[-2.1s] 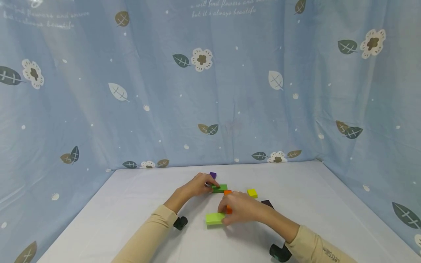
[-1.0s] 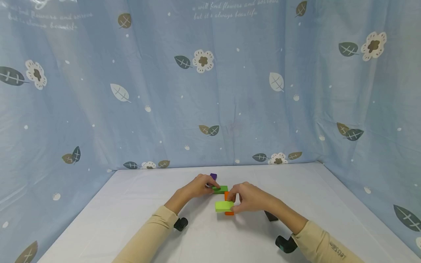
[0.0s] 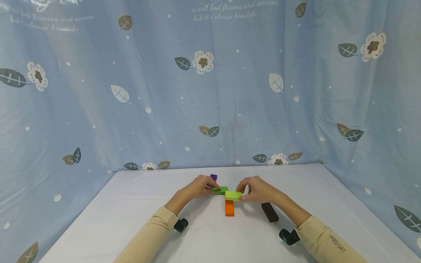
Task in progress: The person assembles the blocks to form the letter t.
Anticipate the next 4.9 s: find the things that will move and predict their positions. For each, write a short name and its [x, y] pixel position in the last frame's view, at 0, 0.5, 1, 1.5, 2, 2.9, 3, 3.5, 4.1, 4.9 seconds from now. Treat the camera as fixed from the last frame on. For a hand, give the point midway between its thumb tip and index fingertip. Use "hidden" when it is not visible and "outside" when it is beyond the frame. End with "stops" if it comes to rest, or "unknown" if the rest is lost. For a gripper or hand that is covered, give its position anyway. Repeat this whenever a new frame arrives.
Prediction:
light green block: [234, 196] [235, 191] [236, 188] [235, 186] [235, 186] [236, 189] stops
right hand: [237, 198] [239, 194] [239, 191] [238, 189] [238, 188] [239, 191] stops

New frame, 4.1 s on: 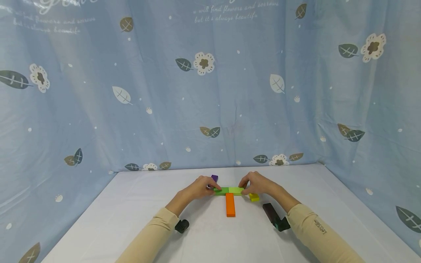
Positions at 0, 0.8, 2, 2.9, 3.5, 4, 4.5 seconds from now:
left hand: [216, 194] [217, 194] [216, 193] [216, 193] [216, 192] [211, 183] [211, 182]
right hand: [239, 193] [239, 193] [231, 203] [230, 209] stops

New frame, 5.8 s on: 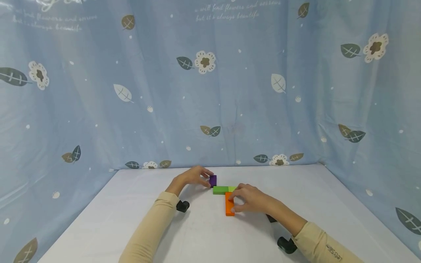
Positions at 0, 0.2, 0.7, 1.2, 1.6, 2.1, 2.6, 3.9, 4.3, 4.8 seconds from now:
purple block: [213, 181] [213, 181] [213, 180] [213, 180] [214, 179] [216, 179] [219, 179] [227, 180] stops
left hand: [210, 182] [210, 182] [210, 182] [210, 182] [211, 181] [212, 180] [216, 181] [225, 182] stops

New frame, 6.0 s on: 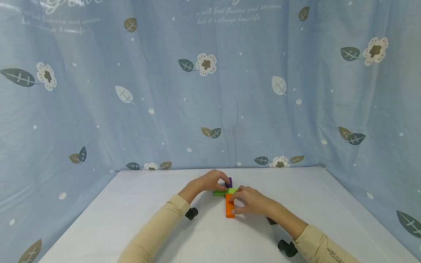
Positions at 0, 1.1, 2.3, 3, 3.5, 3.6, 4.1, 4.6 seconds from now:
right hand: [230, 210] [229, 209] [244, 198] [258, 193] [259, 195] [258, 196] [255, 199] [254, 201]

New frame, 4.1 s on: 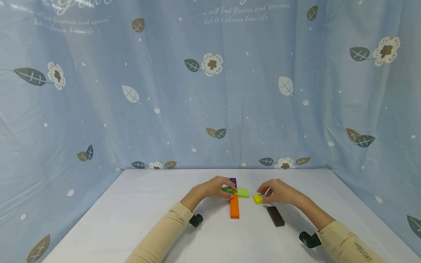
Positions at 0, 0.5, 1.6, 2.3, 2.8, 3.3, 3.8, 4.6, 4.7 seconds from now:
small yellow block: [259, 199] [258, 199] [258, 199] [259, 199] [260, 199] [259, 201] [258, 203] [253, 207] [253, 208]
right hand: [260, 200] [259, 202] [260, 201] [260, 200] [261, 201] [260, 203] [258, 206] [254, 211] [253, 212]

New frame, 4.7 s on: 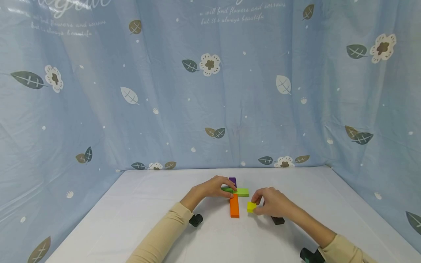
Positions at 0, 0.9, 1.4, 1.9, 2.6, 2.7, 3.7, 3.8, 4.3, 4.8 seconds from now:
small yellow block: [252, 207] [244, 215] [242, 220] [239, 223] stops
right hand: [252, 211] [245, 219] [243, 224] [240, 227] [239, 229] [239, 228] [237, 228] [237, 228] [237, 227] [240, 222]

